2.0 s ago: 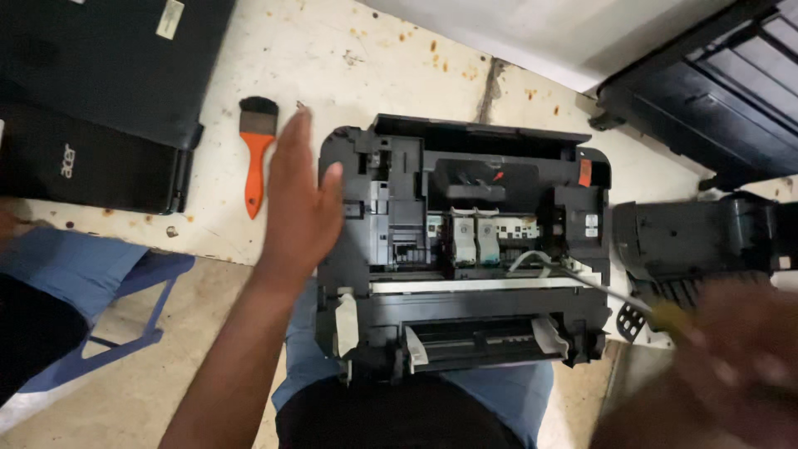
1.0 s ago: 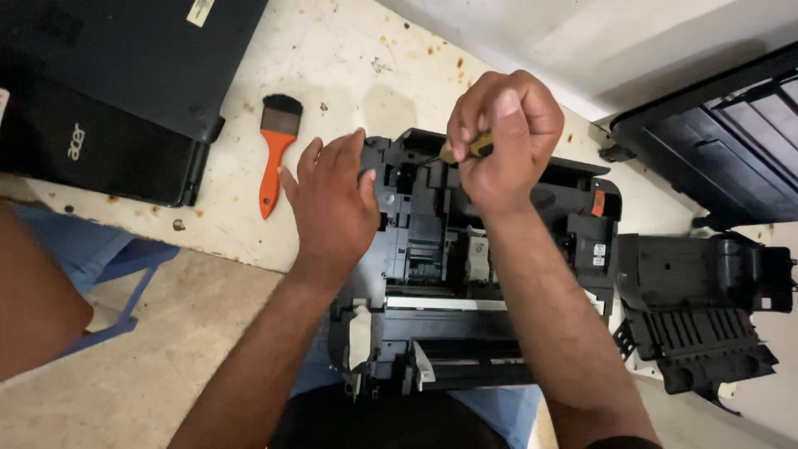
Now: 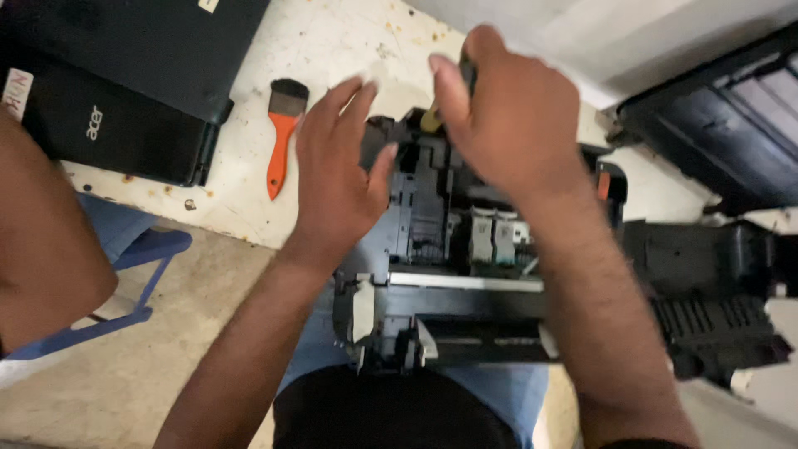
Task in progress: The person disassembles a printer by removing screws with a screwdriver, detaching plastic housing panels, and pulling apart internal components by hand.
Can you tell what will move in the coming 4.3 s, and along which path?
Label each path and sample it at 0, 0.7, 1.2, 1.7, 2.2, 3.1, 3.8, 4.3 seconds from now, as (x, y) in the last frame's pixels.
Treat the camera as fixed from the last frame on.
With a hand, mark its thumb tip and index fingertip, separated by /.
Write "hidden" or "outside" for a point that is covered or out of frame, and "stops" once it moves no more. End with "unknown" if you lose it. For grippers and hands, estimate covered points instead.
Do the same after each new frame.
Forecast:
yellow-handled screwdriver: (434, 117) (441, 106) (447, 98) (454, 89) (443, 106) (468, 106) (461, 123) (486, 150)
left hand: (394, 143)/(373, 89) (438, 139)/(448, 144) (451, 127)/(439, 135) (448, 134)/(430, 122) (417, 128)/(406, 140) (446, 159)/(431, 125) (408, 134)/(418, 105) (395, 170)/(398, 134)
right hand: (437, 67)/(476, 68) (438, 100)/(480, 94) (446, 95)/(482, 98) (413, 106)/(488, 60) (422, 146)/(465, 53) (439, 115)/(479, 56) (437, 127)/(455, 101) (473, 131)/(501, 114)

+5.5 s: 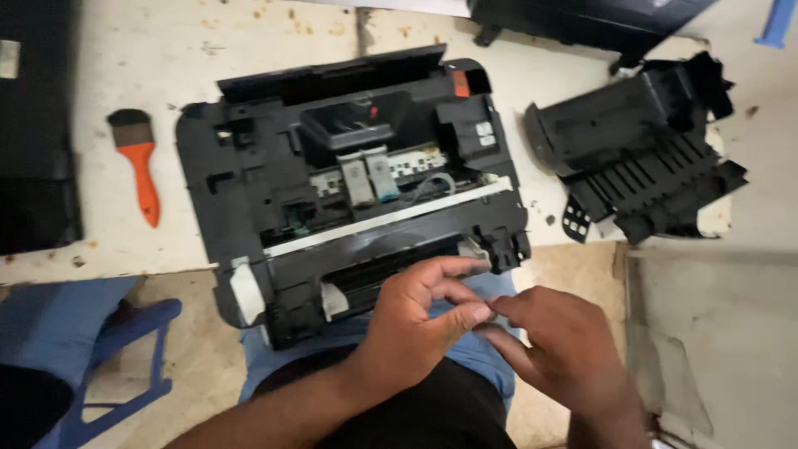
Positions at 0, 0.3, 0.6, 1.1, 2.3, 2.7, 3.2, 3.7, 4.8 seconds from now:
black plastic printer top housing: (355, 193) (355, 193) (355, 193) (355, 193) (351, 193) (350, 193) (376, 185) (359, 194) (369, 201)
left hand: (489, 308)/(488, 280) (514, 330)/(510, 300) (471, 321)/(466, 249) (148, 259)/(157, 242) (214, 238)/(202, 216) (218, 234)/(213, 222) (220, 222)/(219, 205) (219, 222)/(220, 207) unknown
right hand: (486, 332)/(490, 314) (512, 342)/(513, 336) (547, 299)/(550, 307) (551, 209)/(550, 212) (545, 163)/(548, 150) (509, 201)/(513, 174) (538, 179)/(528, 170) (508, 210)/(519, 171) (506, 212)/(519, 181)

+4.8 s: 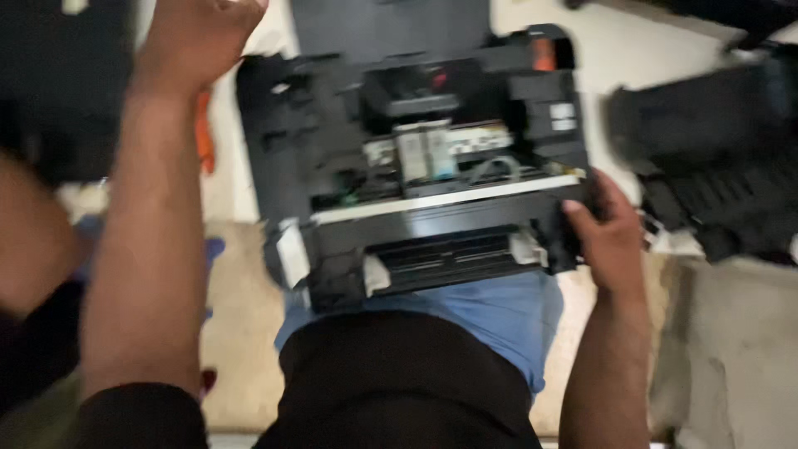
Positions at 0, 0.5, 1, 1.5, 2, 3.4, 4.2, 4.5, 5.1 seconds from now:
black plastic printer top housing: (418, 168) (435, 161) (434, 161) (419, 158) (410, 128) (787, 285) outside outside outside
right hand: (570, 204)/(592, 171) (587, 190)/(602, 161) (617, 180)/(625, 151) (607, 179)/(613, 149) (630, 137)/(620, 102) (786, 390)/outside outside outside outside

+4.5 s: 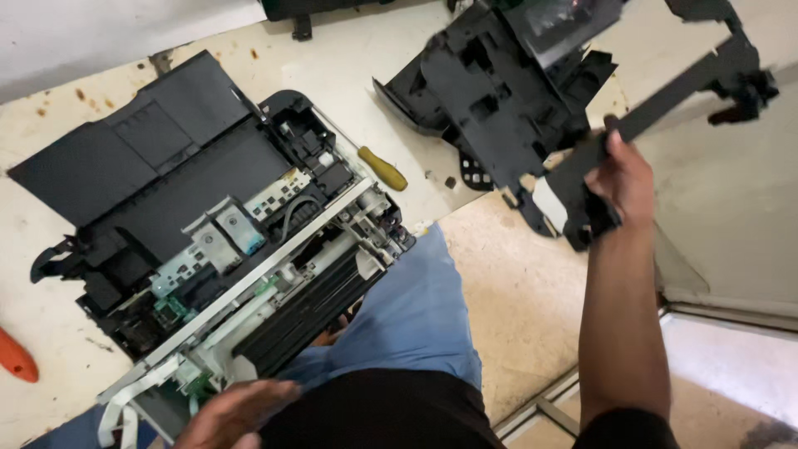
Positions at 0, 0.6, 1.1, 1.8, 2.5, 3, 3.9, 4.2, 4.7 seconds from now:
black plastic printer top housing: (580, 100) (531, 55) (530, 67) (528, 64) (493, 82) stops
printer body with inner mechanism: (232, 252) (232, 252) (232, 252) (232, 252) (232, 252) (244, 249) (224, 258) (201, 235) (182, 238)
left hand: (253, 434)/(266, 381) (189, 439)/(187, 396) (178, 434)/(176, 396) (146, 436)/(135, 405) outside (55, 206)/(55, 196) (56, 277)/(62, 272) (57, 304)/(54, 296) (75, 360)/(58, 348)
right hand: (611, 133)/(604, 124) (549, 76)/(549, 75) (533, 87)/(543, 79) (560, 92)/(566, 91) (405, 282)/(391, 289) (365, 286)/(353, 282) (343, 239)/(343, 242) (309, 175)/(316, 183) (300, 133)/(293, 148)

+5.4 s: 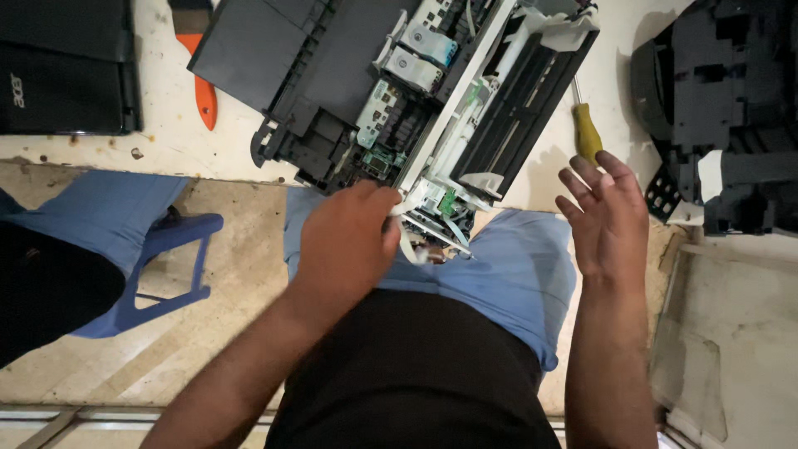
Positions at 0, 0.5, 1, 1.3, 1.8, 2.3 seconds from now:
white flat ribbon cable: (407, 234) (397, 224) (415, 237) (423, 236) (421, 237) (415, 236)
left hand: (395, 223)/(395, 202) (391, 224)/(391, 207) (410, 226)/(390, 226) (404, 223)/(391, 217) (412, 219)/(411, 207) (405, 228)/(405, 209)
right hand: (608, 174)/(602, 154) (581, 193)/(575, 173) (558, 198)/(555, 175) (492, 245)/(511, 210) (412, 268)/(428, 229) (405, 248)/(421, 229)

